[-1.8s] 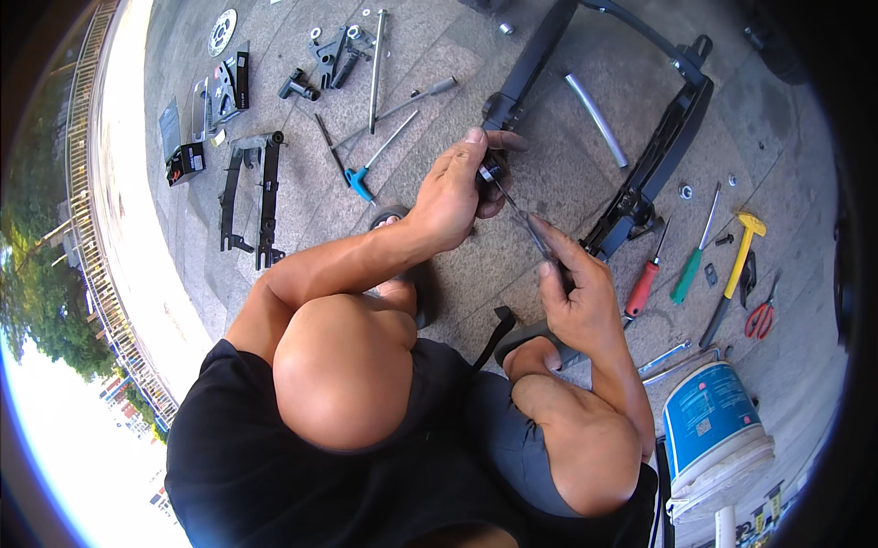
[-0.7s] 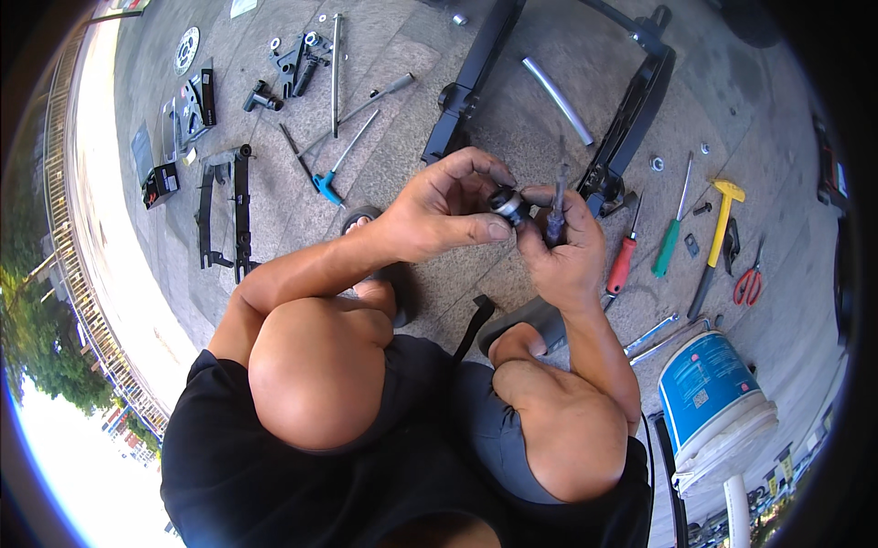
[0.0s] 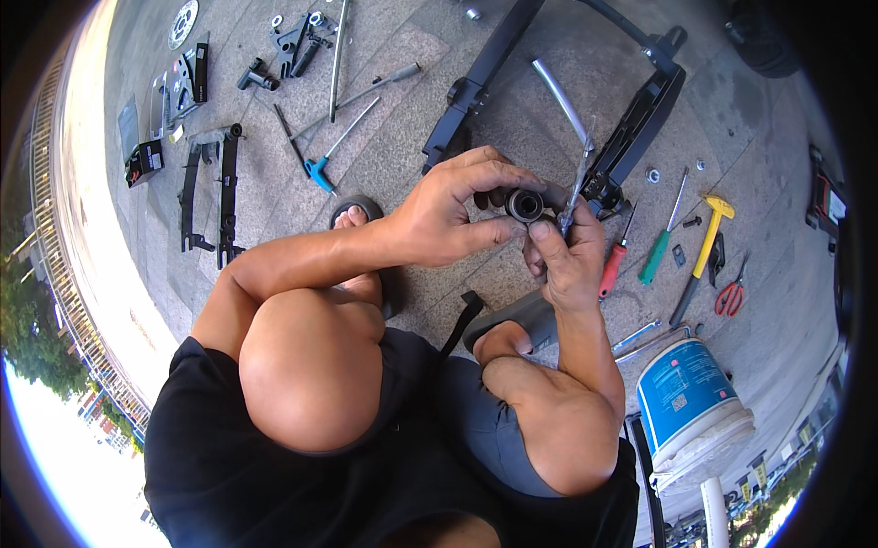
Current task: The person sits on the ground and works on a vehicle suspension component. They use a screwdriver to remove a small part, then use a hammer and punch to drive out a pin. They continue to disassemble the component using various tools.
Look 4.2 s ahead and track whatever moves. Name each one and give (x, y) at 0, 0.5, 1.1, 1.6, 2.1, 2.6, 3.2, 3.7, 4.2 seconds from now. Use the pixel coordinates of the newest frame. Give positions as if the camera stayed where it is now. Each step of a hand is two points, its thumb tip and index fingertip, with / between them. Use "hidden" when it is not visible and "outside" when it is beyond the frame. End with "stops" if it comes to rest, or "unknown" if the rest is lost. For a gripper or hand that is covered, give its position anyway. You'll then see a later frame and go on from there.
black bushing with silver bearing ring: (525, 205) (531, 213) (532, 220) (535, 202) (533, 213) (526, 220) (524, 203) (508, 184) (532, 190)
clear-handled screwdriver: (575, 196) (594, 201) (600, 204) (576, 192) (577, 196) (569, 209) (563, 183) (536, 160) (571, 175)
left hand: (517, 234)/(538, 185) (520, 243)/(541, 197) (517, 245)/(541, 200) (516, 226)/(525, 180) (516, 221)/(504, 204) (510, 216)/(494, 214) (510, 197)/(496, 197) (497, 160)/(489, 186) (426, 230)/(435, 200)
right hand: (533, 225)/(536, 188) (535, 236)/(547, 198) (533, 240)/(548, 201) (529, 230)/(540, 191) (516, 239)/(540, 203) (506, 242)/(540, 205) (514, 212)/(524, 198) (495, 191)/(517, 179) (538, 190)/(541, 188)

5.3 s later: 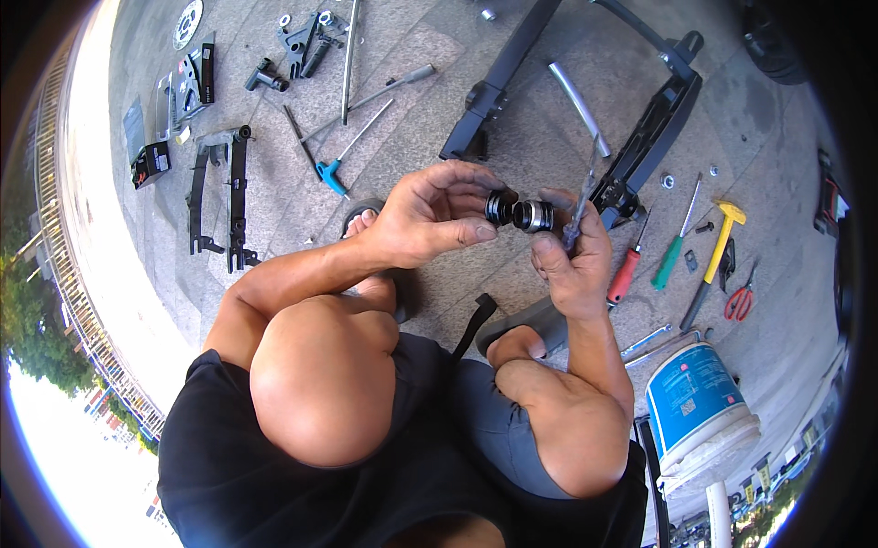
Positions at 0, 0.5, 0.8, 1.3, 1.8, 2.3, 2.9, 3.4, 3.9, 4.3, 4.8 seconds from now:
black bushing with silver bearing ring: (534, 216) (529, 213) (529, 210) (528, 204) (532, 203) (534, 203) (533, 210) (539, 220) (506, 211) (508, 215) (442, 133)
black round bushing: (501, 207) (499, 206) (496, 202) (496, 198) (495, 198) (495, 195) (493, 196) (494, 203) (436, 226) (441, 221) (449, 212)
clear-handled screwdriver: (583, 203) (574, 206) (581, 203) (581, 199) (584, 199) (588, 200) (595, 203) (599, 206) (544, 203) (542, 203) (494, 223)
left hand: (482, 237)/(493, 184) (485, 234)/(496, 179) (486, 232)/(489, 177) (490, 219)/(477, 179) (488, 216)/(474, 184) (490, 221)/(474, 181) (489, 228)/(472, 186) (488, 234)/(470, 190) (434, 239)/(442, 219) (480, 239)/(498, 191) (435, 137)/(449, 119)
right hand: (533, 238)/(542, 195) (518, 240)/(538, 194) (516, 240)/(541, 199) (505, 230)/(546, 210) (511, 224)/(549, 211) (512, 228)/(551, 213) (514, 232)/(554, 210) (515, 243)/(557, 220) (500, 232)/(518, 207) (520, 226)/(513, 201) (476, 220)/(486, 196)

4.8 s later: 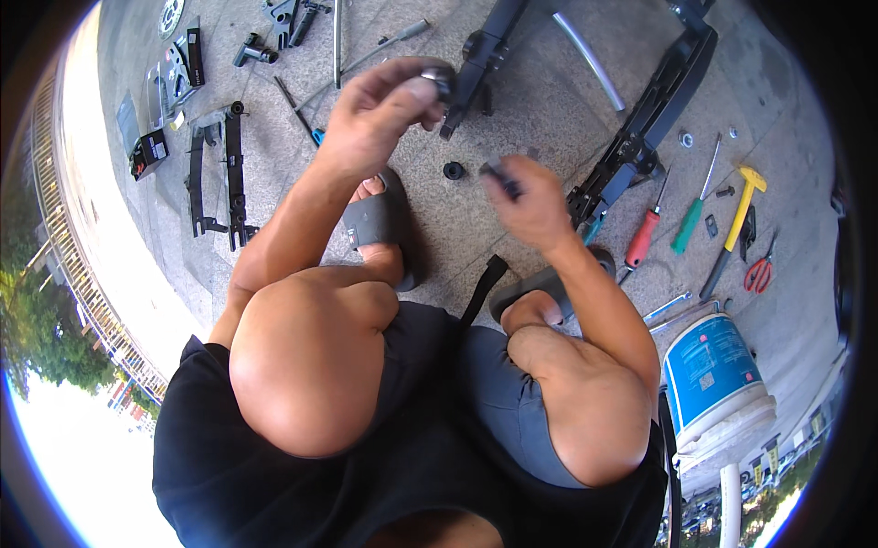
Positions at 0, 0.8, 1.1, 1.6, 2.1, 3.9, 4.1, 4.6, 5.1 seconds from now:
black bushing with silver bearing ring: (436, 84) (353, 71) (360, 74) (370, 78) (417, 119) (638, 135) (619, 122) (617, 129) (634, 111)
black round bushing: (453, 170) (470, 180) (475, 177) (459, 193) (436, 185) stops
clear-handled screwdriver: (502, 181) (479, 159) (484, 145) (476, 187) (481, 181) (742, 287) stops
red-handled screwdriver: (645, 229) (645, 229) (645, 229) (645, 229) (645, 229) (685, 266) (677, 257) (700, 278) (732, 298)
left hand: (428, 88)/(443, 69) (326, 76)/(352, 68) (335, 77)/(358, 71) (338, 82)/(369, 75) (395, 110)/(422, 104) (633, 102)/(648, 149) (619, 96)/(626, 132) (638, 107)/(627, 126) (655, 75)/(646, 117)
right hand: (482, 178)/(492, 152) (479, 199)/(454, 164) (487, 186)/(459, 168) (451, 210)/(459, 188) (478, 202)/(477, 167) (658, 311)/(698, 293) (651, 304)/(691, 283) (676, 314)/(718, 299) (712, 335)/(744, 321)

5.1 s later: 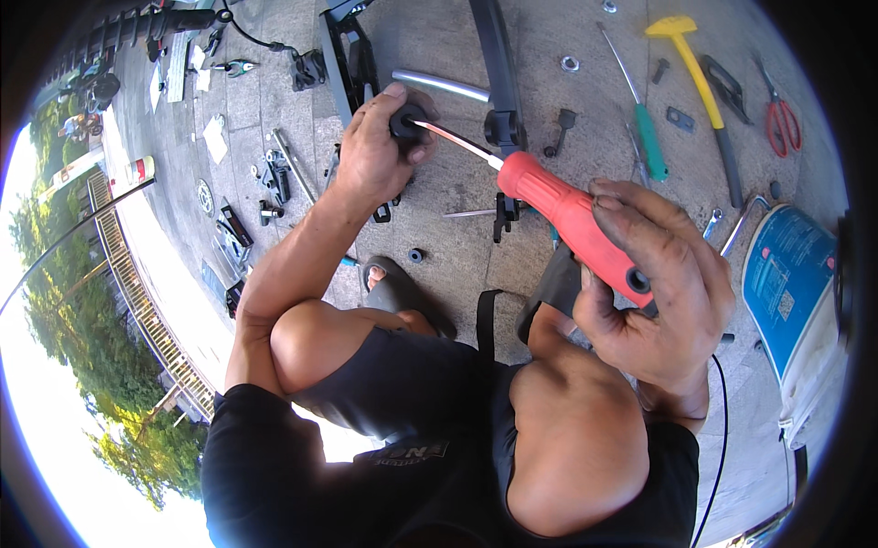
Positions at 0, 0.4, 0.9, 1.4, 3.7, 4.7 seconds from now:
black bushing with silver bearing ring: (409, 123) (412, 137) (415, 132) (427, 139) (339, 196) (392, 205)
clear-handled screwdriver: (638, 158) (638, 158) (638, 158) (638, 158) (321, 268) (384, 279)
red-handled screwdriver: (549, 199) (519, 203) (527, 207) (619, 149) (385, 212) (385, 212)
left hand: (394, 84)/(427, 114) (399, 100)/(431, 127) (406, 99)/(431, 125) (416, 112)/(428, 121) (375, 205)/(347, 188) (425, 210)/(395, 192)
right hand: (604, 259)/(606, 208) (582, 261)/(575, 215) (583, 253)/(572, 209) (623, 180)/(639, 156) (414, 348)/(427, 254) (402, 338)/(416, 322)

